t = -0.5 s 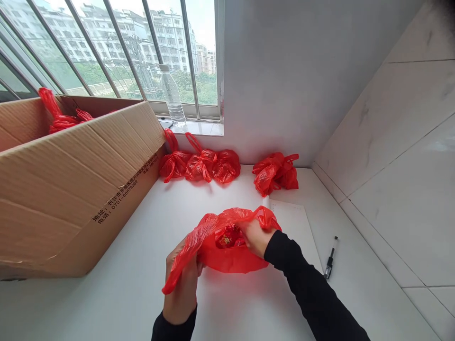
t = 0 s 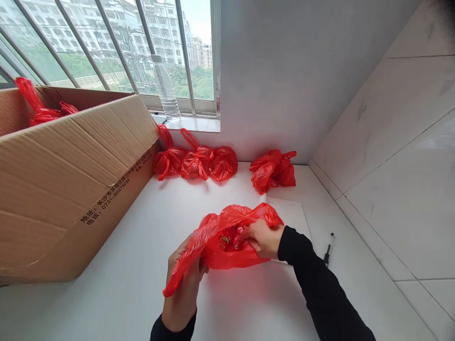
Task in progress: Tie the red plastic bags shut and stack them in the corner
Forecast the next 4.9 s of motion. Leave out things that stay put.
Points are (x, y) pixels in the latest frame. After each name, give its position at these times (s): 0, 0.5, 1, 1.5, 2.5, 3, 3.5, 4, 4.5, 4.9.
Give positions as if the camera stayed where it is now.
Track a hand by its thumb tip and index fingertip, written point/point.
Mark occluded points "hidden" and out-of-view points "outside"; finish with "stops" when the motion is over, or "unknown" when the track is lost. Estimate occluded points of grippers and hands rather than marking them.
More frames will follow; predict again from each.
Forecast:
red plastic bag: (229, 239) (228, 234) (234, 224) (252, 216) (239, 230) (244, 232) (233, 219) (200, 220) (207, 209) (205, 212)
left hand: (206, 243)/(205, 259) (210, 239)/(199, 222) (204, 196)/(211, 194) unknown

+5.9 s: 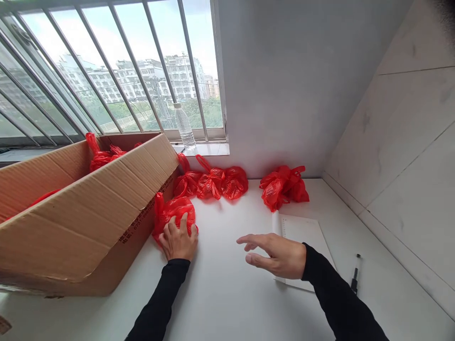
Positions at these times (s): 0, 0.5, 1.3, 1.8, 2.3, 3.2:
red plastic bag: (274, 189) (274, 189) (220, 239) (222, 256) (218, 249) (224, 229)
left hand: (192, 226)/(187, 216) (211, 223)/(214, 214) (214, 231)/(213, 218) (212, 231)/(213, 233) (215, 232)/(210, 224) (200, 236)/(202, 228)
right hand: (247, 259)/(237, 244) (262, 213)/(257, 207) (241, 238)/(247, 235) (255, 241)/(257, 245) (239, 228)/(240, 221) (271, 214)/(272, 197)

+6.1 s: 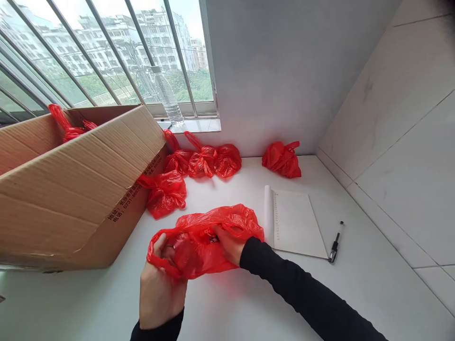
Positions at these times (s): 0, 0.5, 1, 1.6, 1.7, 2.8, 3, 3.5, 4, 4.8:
red plastic bag: (210, 241) (211, 240) (208, 238) (220, 227) (223, 226) (225, 251) (222, 259) (230, 255) (216, 240) (212, 243)
left hand: (169, 237)/(174, 240) (178, 231)/(185, 234) (172, 232)/(177, 230) (196, 229)/(192, 227) (183, 223)/(186, 228) (226, 201)/(230, 220) (234, 222)/(233, 224) (206, 219)/(226, 202) (172, 228)/(182, 220) (198, 221)/(195, 210)

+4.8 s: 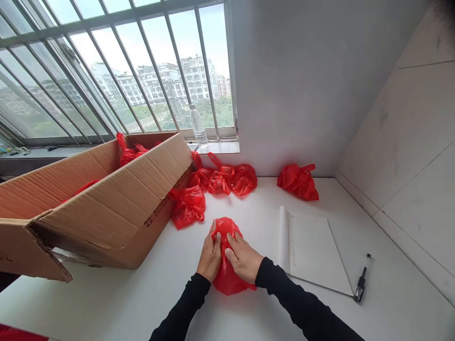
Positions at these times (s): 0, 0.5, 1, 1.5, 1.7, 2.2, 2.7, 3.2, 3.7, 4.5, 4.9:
red plastic bag: (229, 256) (226, 242) (216, 207) stops
red plastic bag: (299, 182) (299, 182) (299, 182) (286, 175) (277, 176) (244, 236) (243, 245) (240, 242) (239, 237) (238, 248) (239, 246)
left hand: (218, 232)/(215, 222) (226, 243)/(220, 226) (225, 214)/(225, 202) (224, 219)/(227, 209) (225, 222)/(228, 213) (230, 231)/(232, 231) (234, 234)/(236, 228) (223, 236)/(222, 224) (217, 233)/(210, 220) (218, 253)/(211, 255) (214, 266)/(217, 264)
right hand: (226, 250)/(229, 234) (234, 246)/(227, 235) (258, 214)/(253, 207) (292, 178)/(296, 170) (282, 181)/(280, 172) (258, 223)/(251, 216) (251, 234)/(243, 230) (257, 233)/(257, 229) (265, 221)/(265, 214) unknown

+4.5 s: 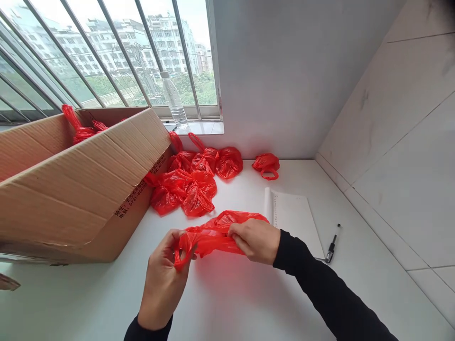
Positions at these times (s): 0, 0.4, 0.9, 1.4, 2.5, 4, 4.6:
red plastic bag: (222, 233) (222, 231) (226, 233) (235, 241) (226, 237) (229, 240) (222, 236)
left hand: (200, 241)/(192, 244) (196, 254)/(200, 251) (194, 239)/(199, 248) (210, 250)/(199, 261) (206, 250)/(198, 247) (200, 244)/(201, 241) (195, 243)/(195, 241)

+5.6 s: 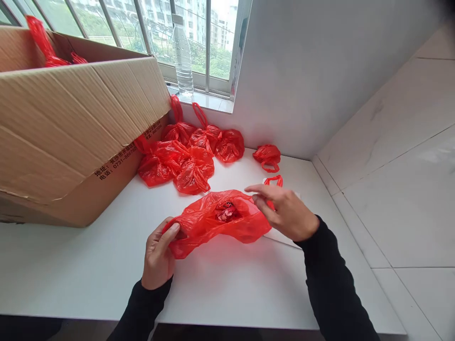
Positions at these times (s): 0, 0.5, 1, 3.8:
red plastic bag: (220, 220) (230, 199) (232, 218) hidden
crumpled red plastic bag: hidden hidden (200, 143) (172, 164)
left hand: (177, 225)/(181, 233) (198, 172)/(196, 151) (248, 178)/(233, 198) unknown
right hand: (258, 199)/(247, 193) (282, 168)/(278, 151) (243, 178)/(231, 165) (182, 154)/(177, 149)

